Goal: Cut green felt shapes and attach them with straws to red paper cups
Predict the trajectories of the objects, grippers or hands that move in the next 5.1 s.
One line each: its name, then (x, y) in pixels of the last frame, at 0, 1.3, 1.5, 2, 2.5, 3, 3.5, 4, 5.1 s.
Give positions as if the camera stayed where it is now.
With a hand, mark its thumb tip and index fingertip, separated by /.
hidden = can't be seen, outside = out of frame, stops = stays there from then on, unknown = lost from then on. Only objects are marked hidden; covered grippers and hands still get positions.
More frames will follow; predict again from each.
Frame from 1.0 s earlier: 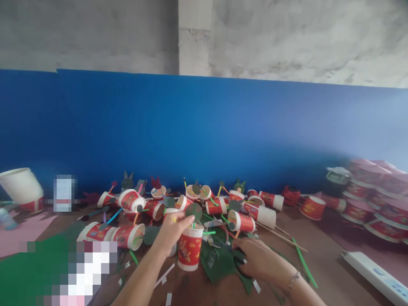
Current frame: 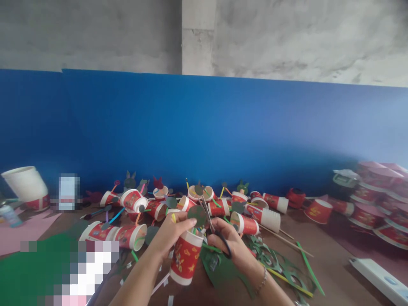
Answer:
red paper cup with straws and green felt head: (187, 258) (186, 259) (185, 259) (182, 259) (176, 261) (177, 258) (186, 247) (183, 251) (181, 263)
black-handled scissors: (212, 229) (213, 229) (213, 230) (214, 230) (215, 234) (216, 234) (215, 278) (229, 257) (216, 236)
left hand: (199, 219)/(200, 223) (199, 220)/(198, 226) (199, 220)/(199, 225) (197, 221)/(197, 227) (192, 225)/(192, 229) (192, 224)/(192, 228) (196, 215)/(196, 217) (196, 213)/(198, 217) (202, 223)/(203, 231)
right hand: (207, 238)/(207, 233) (206, 238)/(208, 235) (206, 239)/(209, 236) (206, 237)/(209, 236) (208, 241)/(211, 241) (209, 239)/(212, 238) (214, 294)/(210, 270) (229, 269)/(225, 257) (213, 247)/(212, 241)

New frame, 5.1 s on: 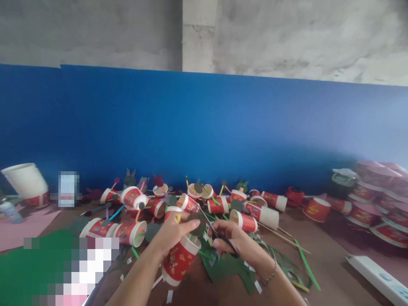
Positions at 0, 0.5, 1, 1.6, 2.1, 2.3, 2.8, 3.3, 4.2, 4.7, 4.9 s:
red paper cup with straws and green felt head: (180, 259) (180, 259) (179, 260) (178, 258) (188, 243) (193, 240) (194, 237) (196, 235) (198, 222) (210, 240) (211, 252)
black-handled scissors: (215, 233) (215, 234) (216, 234) (216, 235) (209, 269) (206, 268) (209, 275) stops
left hand: (202, 220)/(203, 228) (202, 221)/(204, 227) (201, 222)/(201, 229) (198, 220)/(191, 232) (197, 215)/(197, 212) (197, 213)/(196, 213) (196, 210)/(190, 203) (197, 211)/(195, 210) (208, 222)/(202, 213) (219, 249)/(215, 226) (213, 256)/(222, 243)
right hand: (212, 244)/(211, 238) (211, 244)/(212, 239) (210, 242)/(213, 242) (211, 244)/(214, 239) (215, 276)/(206, 264) (213, 272)/(205, 267) (191, 256)/(193, 232) (190, 242)/(194, 230) (203, 234)/(201, 225) (215, 228)/(214, 224) (217, 234)/(218, 236)

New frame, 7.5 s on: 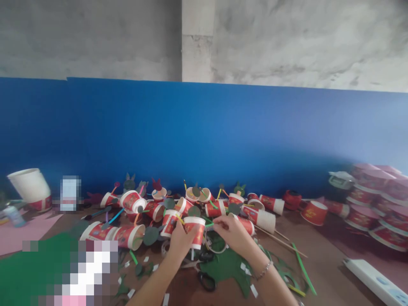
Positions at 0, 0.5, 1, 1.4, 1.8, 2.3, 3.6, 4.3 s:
thin white tape roll: (216, 241) (216, 241) (216, 241) (216, 241) (215, 238) (214, 235) (215, 230) (215, 231)
left hand: (197, 224)/(188, 223) (189, 234)/(182, 224) (187, 235)/(189, 235) (184, 245)/(189, 242) (194, 249)/(196, 240) (190, 247)/(195, 243) (186, 250)/(189, 249) (180, 289)/(185, 290)
right hand: (217, 225)/(213, 226) (203, 270)/(198, 270) (187, 287)/(183, 279) (192, 274)/(186, 268) (202, 241)/(196, 237) (215, 250)/(212, 248) (212, 234)/(209, 236) (212, 233)/(210, 240)

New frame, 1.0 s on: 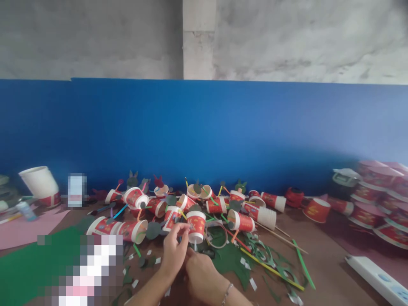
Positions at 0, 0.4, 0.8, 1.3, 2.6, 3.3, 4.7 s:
thin white tape roll: (217, 235) (217, 235) (216, 233) (215, 231) (215, 226) (216, 227) (213, 223)
left hand: (188, 231)/(190, 230) (185, 239)/(190, 237) (195, 243)/(197, 235) (190, 241)/(196, 238) (187, 244)/(190, 244) (181, 281)/(186, 282) (205, 226)/(205, 216)
right hand: (188, 279)/(184, 272) (192, 267)/(187, 262) (203, 236)/(196, 232) (216, 245)/(213, 243) (213, 230)/(209, 232) (212, 228)/(210, 235) (211, 233)/(210, 241)

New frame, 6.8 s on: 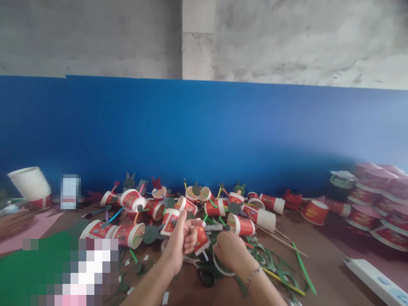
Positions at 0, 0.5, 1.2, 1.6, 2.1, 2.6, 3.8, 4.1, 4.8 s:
small dark green felt piece: (191, 229) (195, 226) hidden hidden hidden (199, 222) (199, 222) (199, 223) (200, 226)
left hand: (187, 209)/(202, 225) (188, 209)/(206, 226) (191, 216)/(198, 214) (197, 228)/(197, 213) (197, 228)/(198, 213) (202, 222)/(199, 230) (198, 223)/(198, 231) (198, 224)/(198, 231) (200, 228)/(201, 235)
right hand: (218, 241)/(217, 246) (206, 224)/(208, 230) (202, 236)/(198, 238) (200, 232)/(200, 239) (197, 234)/(199, 238) (205, 219)/(205, 226) (204, 225)/(200, 230) (205, 225)/(200, 233) (205, 229)/(202, 237)

